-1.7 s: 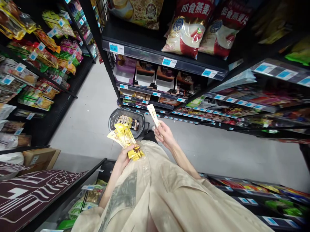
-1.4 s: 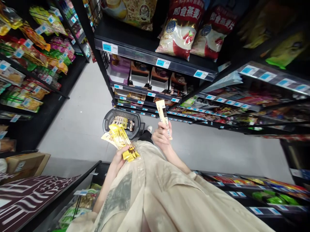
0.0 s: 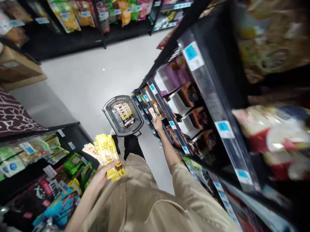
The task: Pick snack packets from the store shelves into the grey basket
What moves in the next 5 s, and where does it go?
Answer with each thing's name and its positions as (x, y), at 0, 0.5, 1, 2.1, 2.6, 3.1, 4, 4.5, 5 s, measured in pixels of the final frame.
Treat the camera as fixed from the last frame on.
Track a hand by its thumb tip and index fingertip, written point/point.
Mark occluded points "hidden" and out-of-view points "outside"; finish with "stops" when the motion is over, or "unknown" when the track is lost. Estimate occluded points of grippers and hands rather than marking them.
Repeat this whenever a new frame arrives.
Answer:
bunch of yellow and cream stick packets: (106, 154) (119, 157) (120, 156) (118, 141) (120, 143) (121, 144) (125, 154) (126, 152) (122, 144)
cream stick packet: (153, 114) (161, 109) hidden hidden hidden hidden hidden hidden hidden
yellow stick packet: hidden hidden hidden (133, 141) (152, 126) (152, 130) (154, 93) (152, 95) hidden
left hand: (117, 162)/(116, 156) (128, 160)/(127, 158) (129, 159)/(128, 157) (129, 152)/(127, 144) (129, 152)/(127, 144) (130, 153)/(128, 147) (131, 154)/(131, 156) (132, 153)/(131, 154) (131, 143)/(129, 144)
right hand: (154, 118)/(155, 118) (163, 109)/(164, 110) unknown

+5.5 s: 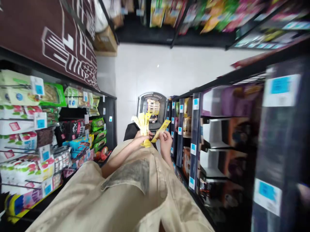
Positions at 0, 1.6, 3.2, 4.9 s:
bunch of yellow and cream stick packets: (144, 126) (158, 134) (143, 134) (135, 135)
yellow stick packet: (161, 130) (168, 134) (177, 131) hidden
left hand: (152, 137)/(151, 134) (164, 152)/(164, 140) (153, 147)/(151, 141) (141, 143)/(138, 142)
right hand: (159, 132)/(161, 132) (221, 220)/(207, 196) (170, 141)/(173, 132) unknown

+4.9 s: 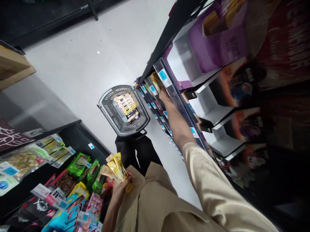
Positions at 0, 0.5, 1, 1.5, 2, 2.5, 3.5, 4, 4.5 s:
bunch of yellow and cream stick packets: (118, 170) (116, 172) (118, 175) (120, 173) (124, 185) (130, 199) (129, 186) (131, 187) (131, 189)
yellow stick packet: hidden hidden hidden hidden (133, 176) (151, 195) (157, 189) (159, 189) (161, 190)
left hand: (131, 175)/(129, 172) (131, 177)/(127, 173) (132, 180)/(129, 176) (141, 185)/(133, 176) (146, 202)/(141, 182) (155, 221)/(149, 185) (148, 209)/(142, 179) (154, 205)/(144, 186) (154, 209)/(146, 190)

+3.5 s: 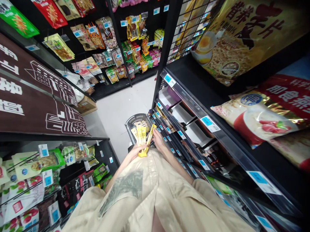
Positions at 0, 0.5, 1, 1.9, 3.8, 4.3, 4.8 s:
bunch of yellow and cream stick packets: (140, 137) (141, 139) (141, 140) (136, 143) (134, 157) (133, 151) (135, 134)
yellow stick packet: (151, 135) (153, 141) (154, 141) (140, 141) (162, 111) hidden hidden
left hand: (147, 145)/(146, 142) (150, 147)/(147, 144) (150, 147)/(148, 145) (143, 147)/(141, 146) (138, 159)/(137, 164) (139, 153)/(138, 155) (141, 140)/(143, 136)
right hand: (153, 129)/(150, 131) (153, 130)/(148, 133) (153, 131)/(149, 133) (140, 145)/(141, 145) (160, 111)/(164, 114) (155, 115)/(157, 114) (144, 136)/(142, 141)

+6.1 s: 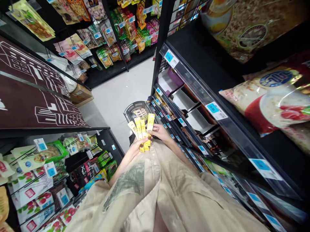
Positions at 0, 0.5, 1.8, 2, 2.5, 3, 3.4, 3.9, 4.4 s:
bunch of yellow and cream stick packets: (139, 131) (141, 132) (140, 132) (141, 132) (138, 130) (121, 123) (123, 124) (133, 127) (134, 138)
yellow stick packet: (150, 126) (153, 125) (155, 129) (155, 127) (155, 126) (150, 126) (151, 125) (146, 121) (155, 108)
left hand: (149, 139)/(149, 133) (151, 140)/(150, 134) (150, 139)/(148, 136) (150, 139)/(149, 138) (147, 136)/(145, 132) (135, 126)/(131, 124) (136, 127)/(132, 125) (141, 128)/(141, 128) (140, 137)/(139, 139)
right hand: (147, 132)/(148, 129) (149, 131)/(150, 127) (153, 122)/(149, 120) (154, 121)/(150, 119) (155, 122)/(152, 118) (148, 127)/(147, 127) (146, 131)/(148, 125) (143, 129)/(144, 124) (156, 108)/(154, 106)

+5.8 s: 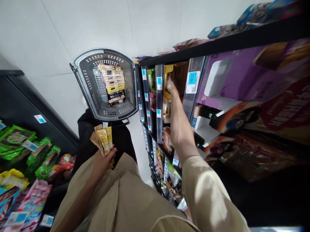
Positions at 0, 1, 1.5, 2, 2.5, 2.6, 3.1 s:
bunch of yellow and cream stick packets: (104, 142) outside outside outside outside outside outside
left hand: (118, 148)/(114, 147) outside/(157, 216) outside/(146, 222) outside outside/(151, 227) outside/(150, 225) outside
right hand: (171, 73)/(169, 82) outside/(169, 225) outside/(183, 205) outside/(175, 209) outside/(170, 216) outside/(184, 215) outside

